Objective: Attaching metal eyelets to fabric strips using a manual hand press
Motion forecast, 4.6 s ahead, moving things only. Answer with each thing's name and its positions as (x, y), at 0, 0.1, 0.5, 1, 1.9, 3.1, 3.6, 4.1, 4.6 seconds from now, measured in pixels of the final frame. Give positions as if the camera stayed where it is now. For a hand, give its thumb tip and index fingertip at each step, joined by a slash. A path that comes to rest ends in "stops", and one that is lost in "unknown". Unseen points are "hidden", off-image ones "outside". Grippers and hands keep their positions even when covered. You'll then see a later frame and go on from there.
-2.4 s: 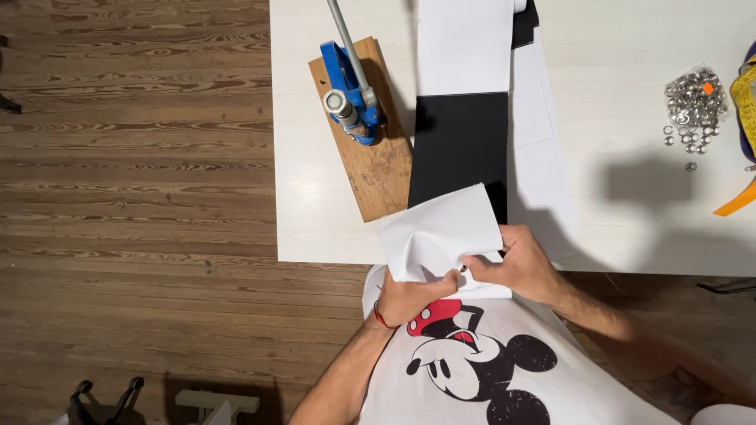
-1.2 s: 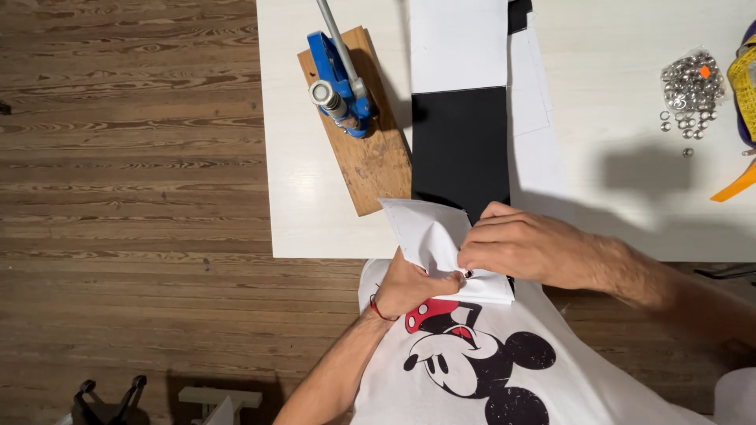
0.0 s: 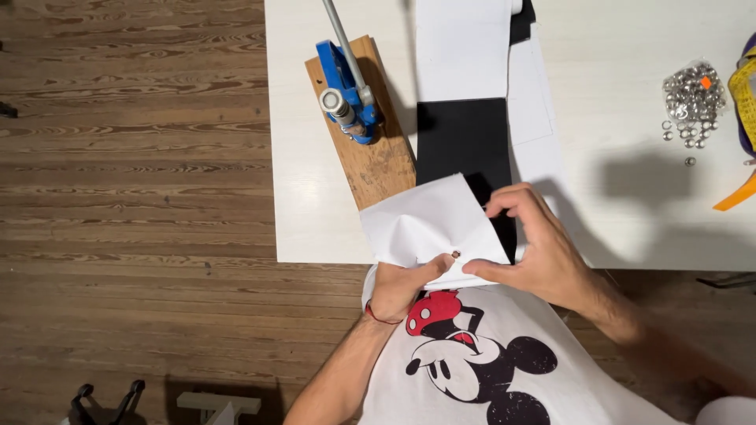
white and black fabric strip: (458, 159) (458, 158) (457, 155) (450, 152) (455, 154) (454, 157) (448, 152) (424, 118) (429, 103)
metal eyelet: (456, 254) (458, 254) (465, 253) (454, 248) (456, 260) (459, 251) (443, 245) (373, 165) hidden
left hand: (463, 260)/(446, 231) (466, 259)/(446, 229) (462, 266)/(429, 233) (453, 262)/(427, 233) (450, 263)/(433, 235) (454, 255)/(425, 221) (455, 254)/(413, 224) (376, 166)/(347, 138) (357, 135)/(331, 119)
right hand: (470, 267)/(490, 212) (478, 260)/(493, 217) (472, 256)/(468, 242) (462, 245)/(498, 213) (459, 258)/(463, 246) (465, 259)/(461, 236) (446, 249)/(439, 213) (373, 164)/(365, 130) (360, 130)/(365, 96)

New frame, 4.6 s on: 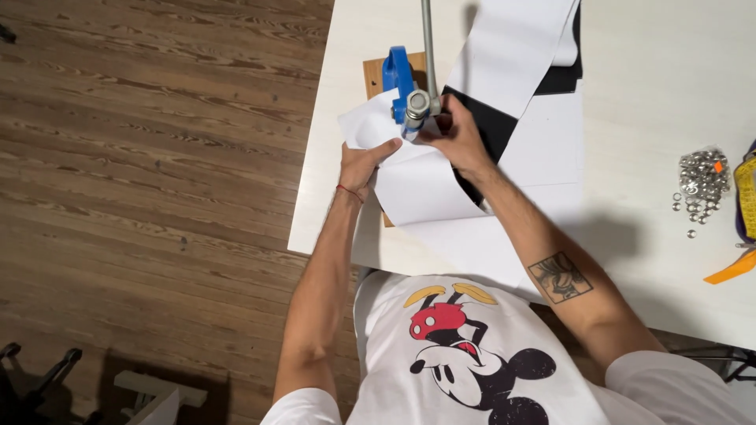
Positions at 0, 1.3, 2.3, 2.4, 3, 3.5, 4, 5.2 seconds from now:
white and black fabric strip: (482, 130) (472, 144) (473, 141) (472, 142) (476, 143) (474, 154) (478, 151) (478, 145)
metal eyelet washer: hidden hidden (639, 206) (631, 209) (513, 162) hidden hidden hidden
left hand: (406, 144)/(378, 123) (404, 147)/(393, 136) (405, 147)/(389, 133) (409, 144)/(386, 136) (416, 146)/(401, 134) (419, 143)/(404, 135) (419, 142)/(405, 134) (408, 144)/(400, 141)
right hand: (411, 139)/(423, 109) (527, 158)/(530, 137) (636, 210)/(642, 205) (630, 212)/(636, 208) (519, 162)/(526, 151) (411, 140)/(416, 131) (405, 148)/(416, 138) (409, 153)/(411, 144)

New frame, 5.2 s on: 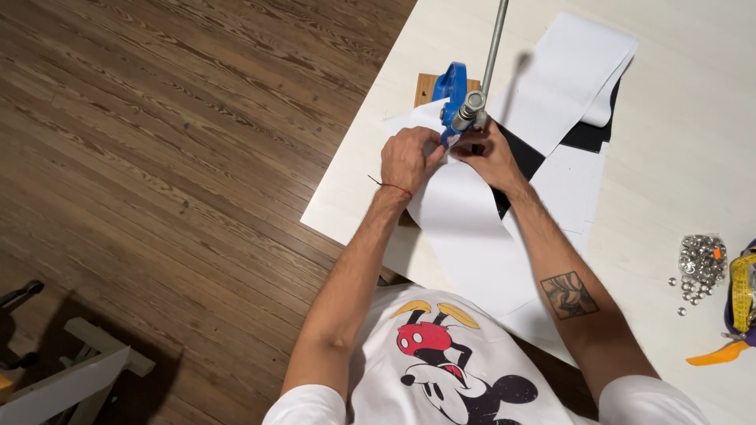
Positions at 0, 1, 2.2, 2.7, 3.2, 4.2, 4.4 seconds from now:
white and black fabric strip: (510, 163) (501, 163) (496, 139) (496, 139) (496, 139) (515, 144) (528, 146)
blue hand press with lever: (461, 102) (462, 100) (456, 88) (471, 114) (466, 95) (467, 104) (467, 104)
metal eyelet: hidden hidden hidden hidden hidden (474, 196) (501, 216)
left hand: (445, 147)/(438, 143) (445, 150)/(441, 140) (479, 72)/(472, 103) (484, 82)/(480, 116) (476, 68)/(484, 95) (446, 197)/(436, 166) (469, 207)/(463, 180)
right hand: (444, 156)/(447, 149) outside (533, 164)/(518, 168) unknown

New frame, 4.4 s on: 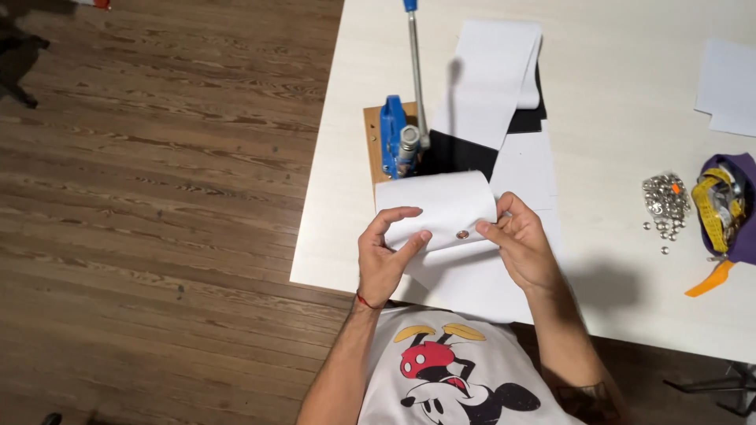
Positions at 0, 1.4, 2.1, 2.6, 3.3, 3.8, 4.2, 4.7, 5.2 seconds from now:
white and black fabric strip: (463, 165) (501, 152) (536, 186) (528, 188) (531, 187) (491, 179) (488, 176) (487, 169) (484, 164)
metal eyelet: (462, 234) (524, 240) (566, 263) (552, 252) (556, 251) (484, 257) (492, 257) (483, 250) (437, 180)
left hand: (430, 235)/(417, 212) (479, 241)/(469, 215) (540, 340)/(553, 337) (534, 333)/(541, 337) (526, 339)/(529, 341) (422, 234)/(423, 232) (441, 223)/(444, 224) (427, 208)/(435, 216) (384, 166)/(387, 174)
right hand: (476, 224)/(490, 218) (508, 254)/(562, 199) (603, 237)/(578, 258) (562, 244)/(570, 247) (567, 239)/(570, 245) (575, 221)/(586, 216) (629, 228)/(646, 218) (480, 222)/(479, 219) (431, 151)/(437, 157)

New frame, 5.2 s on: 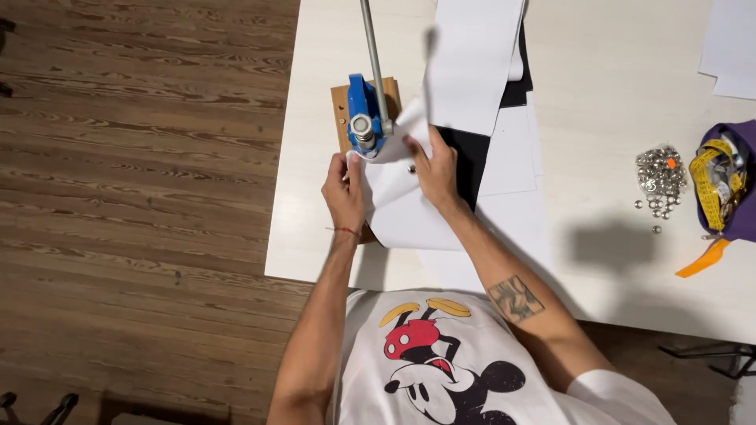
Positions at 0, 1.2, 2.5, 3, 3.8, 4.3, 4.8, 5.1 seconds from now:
white and black fabric strip: (461, 151) (458, 146) (453, 160) (457, 154) (451, 175) (455, 168) stops
metal eyelet: (412, 169) hidden hidden hidden hidden (400, 159) (403, 155) (404, 147)
left hand: (353, 157)/(359, 164) (354, 158)/(358, 159) (361, 143)/(355, 148) (360, 145)/(357, 154) (361, 141)/(355, 139) (361, 143)/(354, 141) (362, 144)/(355, 141) (357, 144)/(349, 149)
right hand: (404, 139)/(412, 144) (400, 116)/(411, 114) (400, 125)/(402, 107) (392, 114)/(405, 87) (394, 122)/(411, 95) (410, 128)/(417, 135) (409, 119)/(415, 132) (399, 114)/(410, 119)

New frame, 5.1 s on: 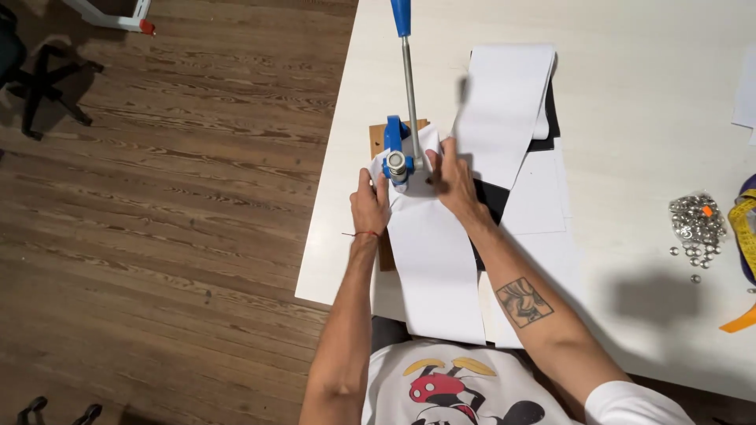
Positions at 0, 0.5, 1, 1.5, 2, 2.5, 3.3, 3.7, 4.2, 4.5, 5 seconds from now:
white and black fabric strip: (482, 201) (484, 181) (489, 185) (480, 187) (487, 195) (491, 193) (495, 196) (499, 198) (494, 205) stops
metal eyelet: (429, 181) (490, 225) (518, 252) (509, 255) (533, 267) (542, 287) (547, 291) (538, 294) (538, 305) hidden hidden
metal eyelet: hidden hidden hidden (669, 246) hidden hidden hidden hidden hidden hidden (490, 303)
left hand: (385, 176)/(377, 180) (431, 227)/(433, 237) (452, 241)/(453, 242) (442, 246)/(448, 244) (472, 252)/(479, 252) (515, 253)/(506, 253) (502, 252)/(490, 260) (499, 262)/(487, 269) (507, 300)/(490, 283) (501, 295)/(486, 271) (493, 296)/(488, 285)
right hand: (425, 150)/(435, 155) (511, 193)/(516, 188) (728, 270)/(735, 269) (663, 251)/(674, 242) (602, 251)/(606, 245) (536, 279)/(532, 245) (600, 282)/(549, 246) (524, 286)/(528, 262) (532, 299)/(517, 283) (523, 299)/(517, 269) (510, 285)/(514, 249)

